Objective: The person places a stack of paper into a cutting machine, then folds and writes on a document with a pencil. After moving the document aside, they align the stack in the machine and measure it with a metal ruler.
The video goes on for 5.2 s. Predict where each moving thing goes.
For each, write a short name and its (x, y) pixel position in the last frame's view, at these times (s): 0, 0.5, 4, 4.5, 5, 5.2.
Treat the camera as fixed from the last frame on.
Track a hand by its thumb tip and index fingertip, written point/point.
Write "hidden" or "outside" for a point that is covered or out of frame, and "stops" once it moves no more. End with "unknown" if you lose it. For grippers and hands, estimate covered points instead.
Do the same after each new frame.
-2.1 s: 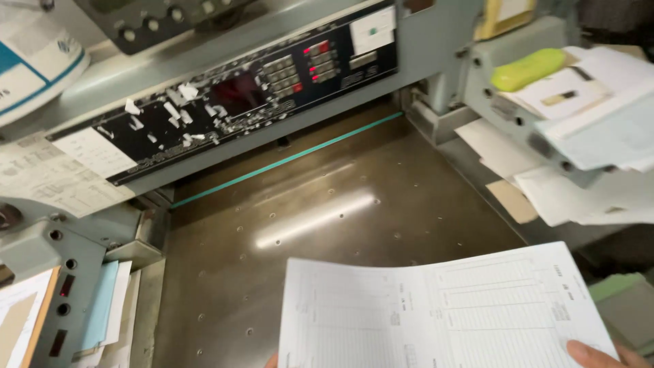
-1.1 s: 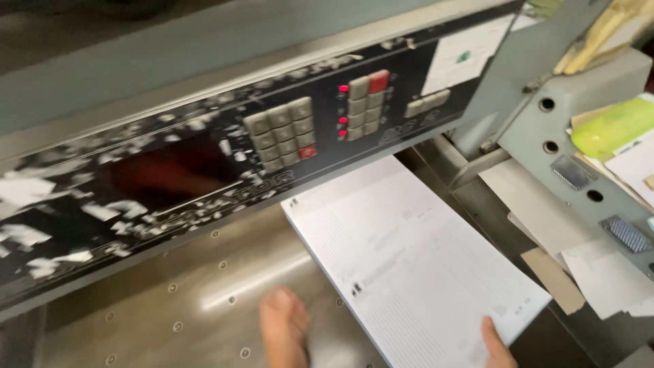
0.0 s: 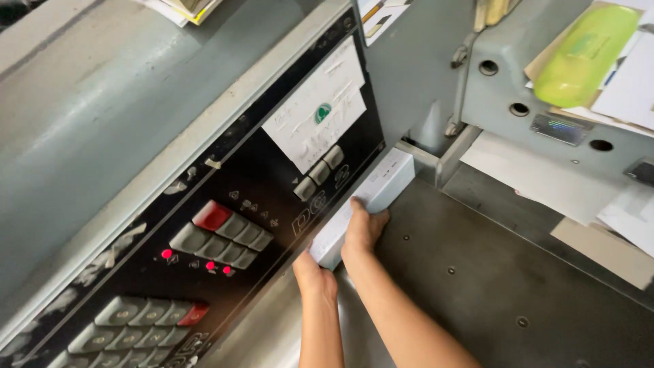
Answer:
stack of white printed forms: (363, 204) (370, 203) (385, 360) stops
right hand: (356, 198)/(380, 204) (356, 192)/(384, 200) outside outside unknown

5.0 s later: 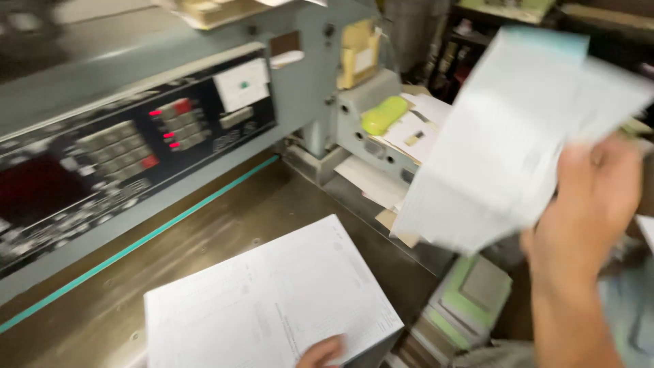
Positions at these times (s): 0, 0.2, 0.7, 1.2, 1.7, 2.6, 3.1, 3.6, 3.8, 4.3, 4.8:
creased pale blue document: (506, 143) (456, 226) (413, 269) (371, 289) (309, 314) (267, 362) outside outside outside outside outside
left hand: (336, 361)/(334, 342) (374, 352)/(364, 300) (270, 328)/(319, 315) outside/(260, 312) (249, 356)/(248, 328) outside outside outside outside outside (151, 353)/(135, 347)
right hand: (571, 146)/(582, 134) (511, 240)/(509, 231) (466, 259)/(459, 236) (454, 271)/(458, 258) (399, 265)/(399, 253) (345, 338)/(343, 327) (318, 338)/(315, 320) (321, 323)/(318, 322) (327, 346)/(332, 350) (269, 341)/(286, 340) (264, 317)/(276, 316)

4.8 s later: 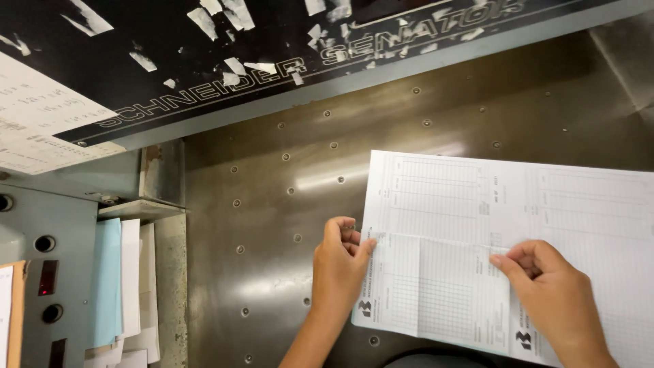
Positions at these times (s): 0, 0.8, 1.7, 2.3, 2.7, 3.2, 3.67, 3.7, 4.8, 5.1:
left hand: (372, 241)/(354, 224) (364, 234)/(357, 224) (364, 234)/(359, 225) (364, 235)/(360, 227) (365, 239)/(358, 223) (381, 244)/(364, 225) (373, 251)/(368, 229) (370, 253)/(369, 230) (382, 258)/(413, 231) (383, 256)/(413, 232)
right hand: (497, 261)/(508, 265) (503, 267)/(515, 268) (502, 271)/(515, 273) (504, 270)/(517, 272) (505, 269)/(518, 270) (501, 263)/(516, 266) (484, 255)/(507, 255) (482, 255)/(506, 256) (490, 256)/(496, 260) (493, 257)/(498, 260)

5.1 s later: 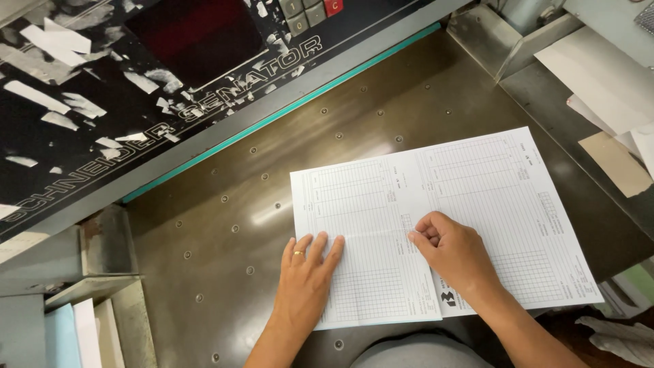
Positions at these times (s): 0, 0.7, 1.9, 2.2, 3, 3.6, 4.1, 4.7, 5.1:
stack of white printed forms: (429, 223) (429, 223) (429, 223) (429, 223) (429, 223) (429, 223) (429, 223) (412, 223) (394, 201)
creased pale blue document: (368, 281) (368, 276) (370, 285) (367, 287) (360, 271) (344, 272) (355, 266) stops
left hand: (321, 268)/(339, 238) (320, 270)/(336, 236) (370, 293)/(344, 254) (370, 293)/(358, 248) (365, 287)/(383, 237) (349, 280)/(368, 229) (330, 221)/(327, 204) (240, 184)/(288, 191) (273, 305)/(309, 289)
right hand: (413, 237)/(419, 238) (410, 235)/(418, 240) (407, 242)/(432, 225) (408, 246)/(433, 232) (421, 288)/(425, 273) unknown

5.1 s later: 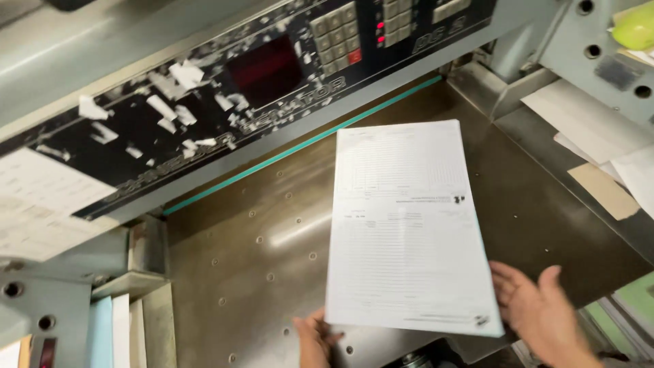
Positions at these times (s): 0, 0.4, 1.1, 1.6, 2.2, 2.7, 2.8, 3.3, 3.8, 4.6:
stack of white printed forms: (407, 217) (383, 213) (376, 228) (387, 236) stops
creased pale blue document: (445, 266) (445, 266) (445, 266) (412, 185) (428, 181) (425, 230) (424, 241) (420, 307) (353, 270) (345, 263)
left hand: (296, 319)/(330, 309) (265, 288)/(277, 276) (257, 336)/(286, 311) (292, 337)/(270, 317) (373, 299)/(341, 283) (437, 334)/(400, 275) (436, 338)/(415, 290) (331, 316)/(336, 324) (291, 263)/(279, 263) (291, 249)/(282, 244)
right hand: (553, 258)/(489, 269) (596, 216)/(523, 219) (528, 176)/(477, 195) (463, 189)/(468, 164) (474, 183)/(476, 171) unknown

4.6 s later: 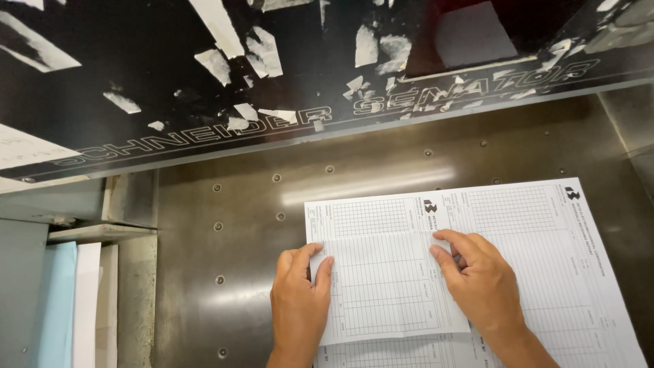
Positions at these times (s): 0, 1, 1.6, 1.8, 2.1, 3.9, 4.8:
creased pale blue document: (386, 286) (392, 291) (377, 285) (374, 280) (374, 276) (369, 271) (386, 290)
left hand: (328, 261)/(318, 245) (323, 258)/(313, 246) (313, 255)/(305, 243) (312, 250)/(300, 238) (313, 250)/(289, 226) (414, 261)/(435, 233) (429, 271)/(443, 239)
right hand: (435, 251)/(438, 238) (443, 260)/(446, 245) (426, 250)/(429, 239) (425, 248)/(427, 236) (424, 247)/(426, 234) outside outside

